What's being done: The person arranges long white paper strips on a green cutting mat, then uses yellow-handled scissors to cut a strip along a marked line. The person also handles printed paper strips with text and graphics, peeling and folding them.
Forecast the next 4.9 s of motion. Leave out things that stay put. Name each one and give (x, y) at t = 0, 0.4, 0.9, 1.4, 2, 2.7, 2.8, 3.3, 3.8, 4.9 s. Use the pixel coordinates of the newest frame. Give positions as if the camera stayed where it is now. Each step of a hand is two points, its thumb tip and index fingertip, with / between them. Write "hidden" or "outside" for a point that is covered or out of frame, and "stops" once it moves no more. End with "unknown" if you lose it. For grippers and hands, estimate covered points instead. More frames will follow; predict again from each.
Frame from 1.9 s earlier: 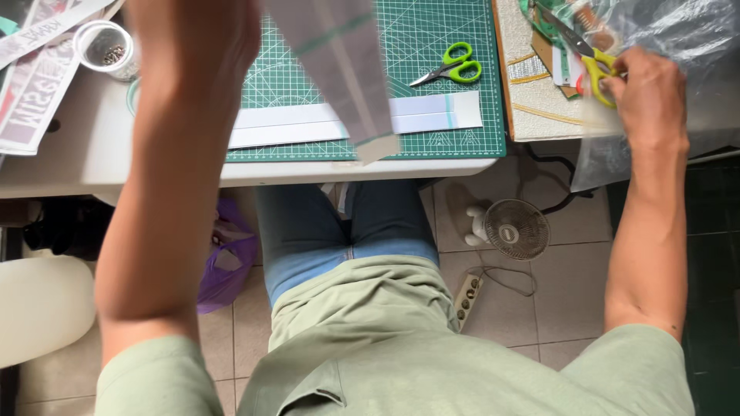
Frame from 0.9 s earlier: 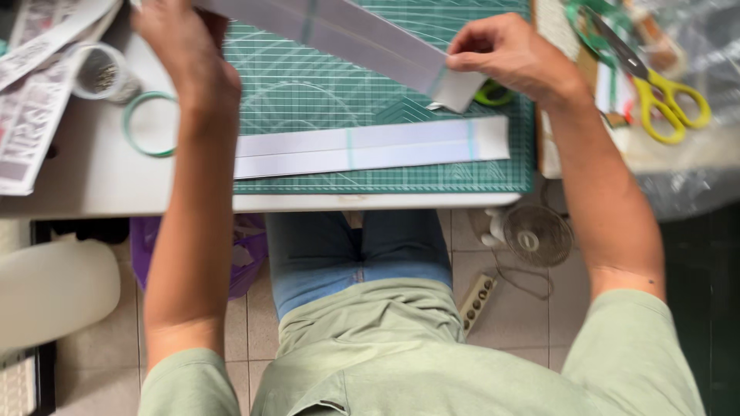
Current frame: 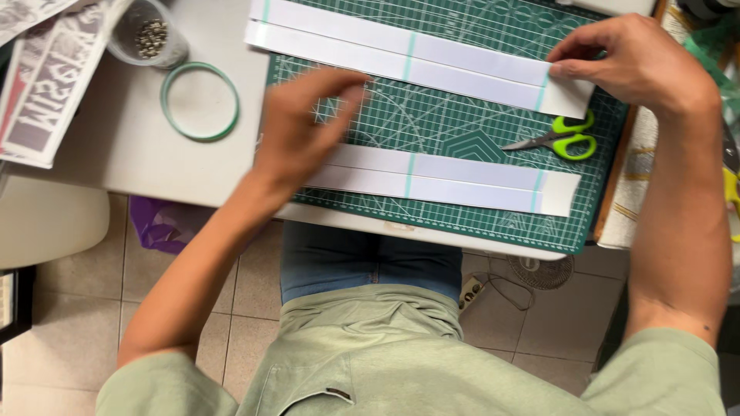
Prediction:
wide white strip with ribbons and green tape: (410, 55) (413, 61) (411, 63) (413, 70) (413, 57) stops
wide white strip with ribbons and green tape: (409, 176) (409, 176) (409, 176) (409, 176) (409, 176) (408, 182) (409, 181) (409, 177) (410, 170) (458, 148)
left hand: (359, 96)/(363, 81) (414, 123)/(405, 101) (443, 148)/(450, 89) (435, 140)/(443, 78) (285, 88)/(261, 5) (289, 167)/(276, 130) (303, 174)/(293, 133) (328, 178)/(322, 128) (357, 171)/(358, 121) (352, 160)/(366, 134)
right hand: (555, 70)/(556, 56) (610, 91)/(614, 72) (572, 104)/(576, 85) (559, 123)/(586, 89) (546, 116)/(574, 33) (566, 183)/(573, 174) (563, 186)/(571, 173) (525, 203)/(541, 161) (531, 187)/(544, 163) (638, 134)/(630, 128)

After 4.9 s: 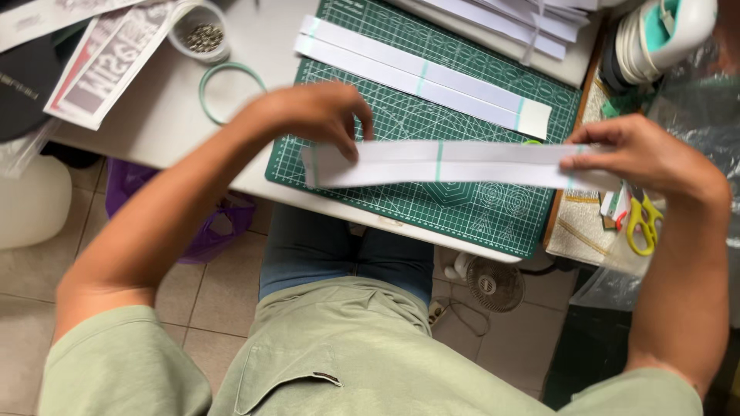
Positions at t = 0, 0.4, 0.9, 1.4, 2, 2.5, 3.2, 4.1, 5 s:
wide white strip with ribbons and green tape: (439, 162) (439, 68) (429, 62) (446, 41) stops
left hand: (354, 159)/(366, 142) (346, 44)/(352, 23) unknown
right hand: (571, 164)/(566, 161) (548, 106)/(550, 96) (541, 88)/(551, 83) (527, 173)/(544, 145) (398, 287)/(397, 275) (339, 232)/(345, 233) (308, 225)/(316, 223) (307, 308)/(314, 306) (329, 220)/(336, 213)

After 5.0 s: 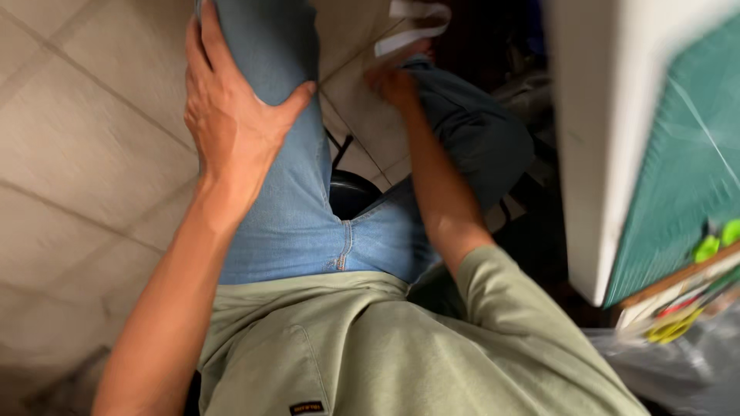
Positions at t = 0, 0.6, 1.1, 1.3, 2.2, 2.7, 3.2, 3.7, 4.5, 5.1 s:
pale lavender satin ribbon: (416, 36) (429, 23) (428, 27) (429, 23) (444, 212) (568, 343) (669, 166) (666, 177) (710, 260) outside
white paper strip printed with KRAAZ graphics: (419, 10) (427, 3) (425, 6) outside (436, 237) (589, 376) (708, 183) (709, 192) (730, 295) outside
left hand: (305, 90)/(198, 3) (285, 122)/(160, 45) (282, 116)/(162, 45) (279, 112)/(160, 36) (416, 249)/(432, 199) outside/(683, 350) outside (705, 4)/outside (675, 195)/(649, 188) (663, 228)/(657, 206)
right hand: (369, 65)/(378, 61) (406, 29)/outside (406, 20)/(418, 9) (408, 11)/(428, 17) (466, 245)/(489, 259) (484, 328)/(554, 284) (606, 226)/(629, 196) (629, 230)/(643, 217) (673, 201)/(714, 203) (649, 217)/(701, 207)

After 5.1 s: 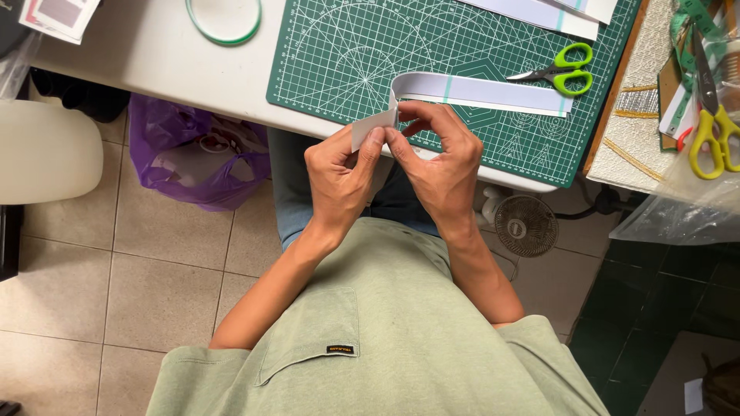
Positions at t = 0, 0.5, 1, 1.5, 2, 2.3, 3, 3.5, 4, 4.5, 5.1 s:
pale lavender satin ribbon: (446, 88) (446, 87) (447, 85) (446, 87) (446, 84) (446, 86) (446, 87) (446, 87) (429, 89) (438, 99) (457, 104)
white paper strip printed with KRAAZ graphics: (439, 99) (439, 98) (440, 97) (438, 98) (438, 95) (436, 96) (436, 96) (435, 96) (428, 95) (423, 100) (426, 101)
left hand: (379, 131)/(387, 120) (388, 133)/(390, 117) (379, 121)/(383, 119) (376, 152)/(383, 147) (386, 151)/(391, 150) (377, 152)/(391, 156) (391, 158)/(402, 157) (386, 160)/(398, 160) (369, 164)/(372, 158) (298, 84)/(280, 64) (449, 160)/(435, 94)
right hand: (384, 130)/(397, 103) (401, 126)/(400, 115) (411, 121)/(410, 127) (406, 147)/(406, 145) (411, 160)/(411, 161) (416, 157)/(419, 167) (419, 160)/(419, 166) (424, 159)/(422, 165) (475, 136)/(466, 128) (555, 110)/(548, 115) (601, 101)/(594, 101)

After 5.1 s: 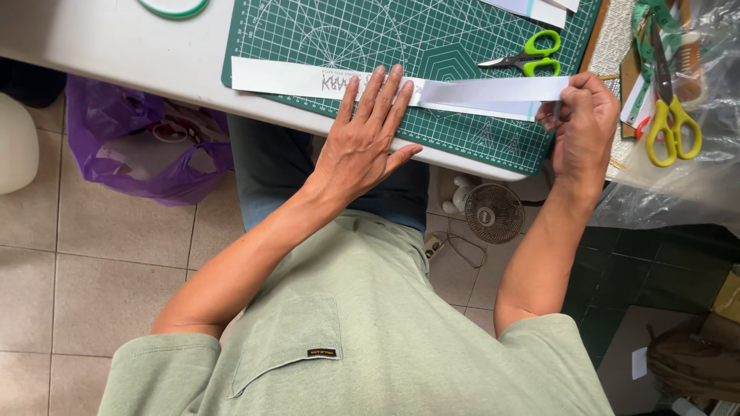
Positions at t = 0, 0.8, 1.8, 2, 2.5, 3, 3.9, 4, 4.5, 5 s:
pale lavender satin ribbon: (430, 92) (426, 115) (425, 118) (426, 117) (449, 137) (536, 191) (664, 188) (664, 190) (637, 240) (470, 226)
white paper strip printed with KRAAZ graphics: (399, 89) (384, 94) (388, 95) (388, 95) (384, 94) (382, 98) (383, 97) (384, 97) (378, 98) (378, 103)
left hand: (424, 150)/(409, 82) (423, 161)/(414, 94) (415, 150)/(414, 95) (416, 149)/(415, 94) (413, 148)/(413, 93) (397, 152)/(401, 94) (398, 158)/(400, 95) (398, 159)/(400, 94) (455, 115)/(467, 80) (494, 139)/(510, 129)
right hand: (569, 91)/(562, 91) (499, 208)/(500, 203) (479, 220)/(480, 220) (481, 222)/(482, 221) (508, 240)/(506, 231) (664, 265)/(651, 251) outside outside outside (507, 224)/(495, 231)

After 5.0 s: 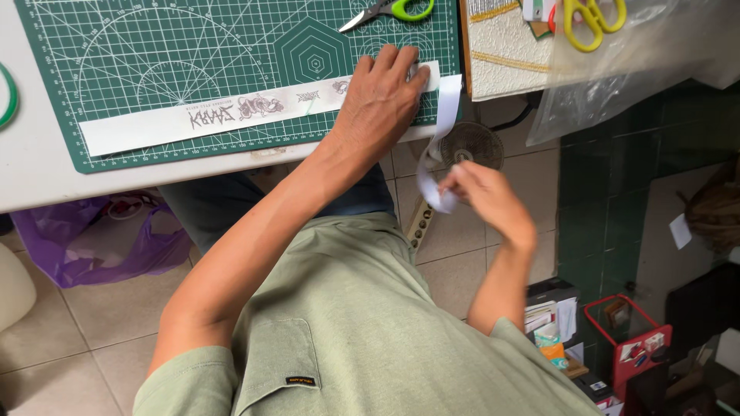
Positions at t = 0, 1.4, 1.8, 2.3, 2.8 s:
pale lavender satin ribbon: (428, 185) (447, 112) (427, 110) (419, 122) outside
white paper strip printed with KRAAZ graphics: (268, 105) (267, 100) (271, 99) (303, 55) hidden
left hand: (407, 90)/(418, 72) (437, 93)/(435, 83) (433, 68)/(426, 54) outside unknown
right hand: (462, 169)/(455, 180) (434, 116)/(469, 90) (453, 89)/(464, 63) (488, 6)/outside outside

